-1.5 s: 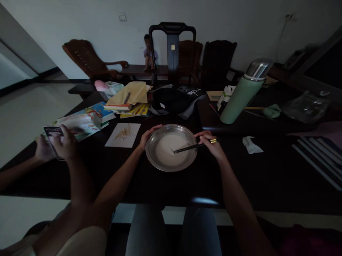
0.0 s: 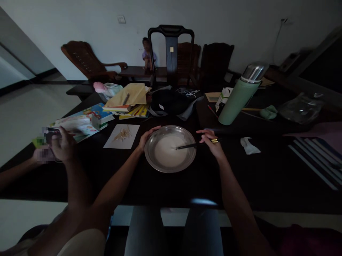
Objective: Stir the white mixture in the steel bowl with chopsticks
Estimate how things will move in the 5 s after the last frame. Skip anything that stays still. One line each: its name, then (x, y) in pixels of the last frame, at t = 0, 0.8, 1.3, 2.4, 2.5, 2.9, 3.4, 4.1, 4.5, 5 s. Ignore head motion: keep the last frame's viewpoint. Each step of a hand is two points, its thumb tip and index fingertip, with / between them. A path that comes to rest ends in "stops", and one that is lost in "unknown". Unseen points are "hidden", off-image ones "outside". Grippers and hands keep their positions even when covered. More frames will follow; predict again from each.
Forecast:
left hand: (72, 125)/(104, 124) (154, 130)/(161, 128) (154, 129)/(161, 127) (131, 131)/(149, 131) (140, 133)/(153, 130) (143, 128)/(157, 128) (145, 127)/(158, 126) (147, 127)/(159, 127) (111, 134)/(130, 131) (124, 128)/(142, 128)
right hand: (200, 136)/(199, 144) (197, 138)/(197, 143) (200, 136)/(198, 145) (193, 140)/(194, 144) (200, 136)/(198, 143) (198, 137)/(196, 144) (198, 137)/(196, 146) (198, 136)/(196, 144) (197, 137)/(195, 144) (200, 136)/(198, 145)

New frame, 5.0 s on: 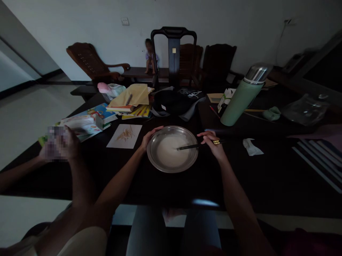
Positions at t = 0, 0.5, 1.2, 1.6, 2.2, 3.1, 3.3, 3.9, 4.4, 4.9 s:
pair of black chopsticks with gold ends: (199, 145) (197, 148) (197, 144) (198, 143) (195, 148) (192, 148) (197, 143) (192, 148) (190, 146) (191, 144)
left hand: (127, 128)/(145, 128) (156, 130)/(162, 128) (158, 128)/(162, 126) (70, 127)/(103, 128) (60, 136)/(68, 129) (63, 134)/(92, 126) (64, 130)/(93, 124) (54, 137)/(70, 131) (62, 131)/(103, 128) (61, 130)/(87, 128)
right hand: (202, 137)/(200, 145) (201, 139)/(198, 147) (201, 138)/(199, 145) (201, 138)/(199, 145) (199, 139)/(197, 147) (196, 142)/(194, 147) (200, 137)/(198, 143) (196, 141)/(195, 148) (193, 143)/(194, 147) (193, 142)/(194, 146)

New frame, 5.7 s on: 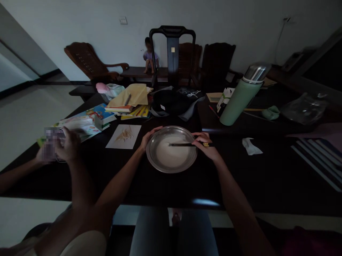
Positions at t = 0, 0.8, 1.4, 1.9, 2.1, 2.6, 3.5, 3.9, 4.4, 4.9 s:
pair of black chopsticks with gold ends: (191, 144) (191, 145) (198, 147) (192, 146) (198, 143) (198, 146) (192, 147) (191, 147) (190, 144) (197, 144)
left hand: (81, 129)/(109, 122) (154, 126)/(162, 128) (56, 136)/(64, 129) (55, 135)/(61, 130) (81, 127)/(106, 124) (155, 129)/(160, 124) (155, 128)/(161, 126) (150, 127)/(158, 125) (153, 125)/(164, 128) (52, 140)/(66, 135)
right hand: (194, 141)/(194, 145) (195, 140)/(194, 145) (202, 137)/(199, 146) (196, 140)/(195, 146) (201, 137)/(198, 144) (202, 136)/(200, 145) (196, 140)/(194, 147) (195, 140)/(194, 146) (193, 141)/(193, 145) (200, 136)/(198, 144)

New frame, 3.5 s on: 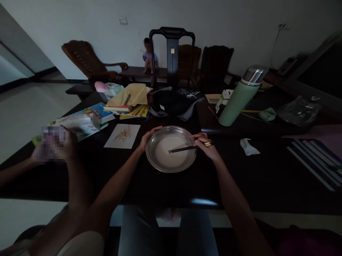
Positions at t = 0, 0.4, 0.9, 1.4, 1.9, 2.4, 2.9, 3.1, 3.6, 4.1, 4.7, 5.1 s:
left hand: (155, 128)/(160, 126) (150, 127)/(158, 125) (153, 125)/(164, 128) (51, 139)/(64, 134) (154, 131)/(161, 128) (154, 130)/(161, 128) (154, 130)/(161, 128) (154, 130)/(161, 128) (154, 130)/(161, 128) (154, 130)/(161, 128) (154, 130)/(161, 128) (155, 127)/(161, 124)
right hand: (196, 140)/(194, 147) (195, 140)/(194, 146) (193, 141)/(193, 145) (200, 137)/(198, 144) (199, 137)/(197, 145) (194, 141)/(194, 147) (193, 142)/(193, 146) (201, 137)/(199, 146) (195, 141)/(194, 147) (191, 143)/(192, 147) (202, 136)/(199, 145) (201, 136)/(200, 145)

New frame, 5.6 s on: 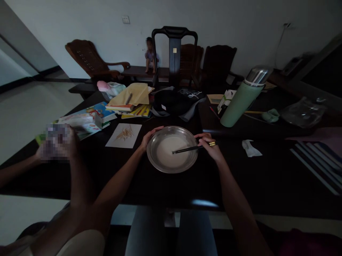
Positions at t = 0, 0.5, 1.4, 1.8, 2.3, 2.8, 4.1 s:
left hand: (157, 129)/(163, 125) (160, 129)/(166, 125) (67, 117)/(103, 121) (55, 118)/(91, 119) (158, 128)/(164, 124) (115, 126)/(127, 125) (84, 126)/(110, 121)
right hand: (199, 139)/(198, 147) (196, 141)/(195, 146) (202, 137)/(200, 145) (201, 137)/(200, 144) (203, 137)/(201, 146) (198, 140)/(198, 147) (205, 135)/(203, 146)

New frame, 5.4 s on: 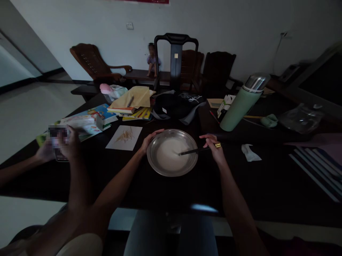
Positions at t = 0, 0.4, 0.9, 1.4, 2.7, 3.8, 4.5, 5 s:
pair of black chopsticks with gold ends: (200, 149) (199, 147) (200, 147) (199, 148) (191, 148) (200, 149) (190, 149) (194, 147)
left hand: (139, 129)/(154, 128) (156, 132)/(163, 131) (157, 132)/(164, 131) (156, 132)/(163, 130) (156, 133)/(163, 130) (136, 128)/(151, 129) (64, 125)/(98, 127) (69, 131)/(97, 122)
right hand: (206, 139)/(203, 149) (203, 140)/(201, 147) (204, 140)/(202, 148) (202, 140)/(199, 148) (193, 145)/(194, 149) (205, 139)/(202, 149) (194, 145)/(193, 149) (198, 142)/(196, 147)

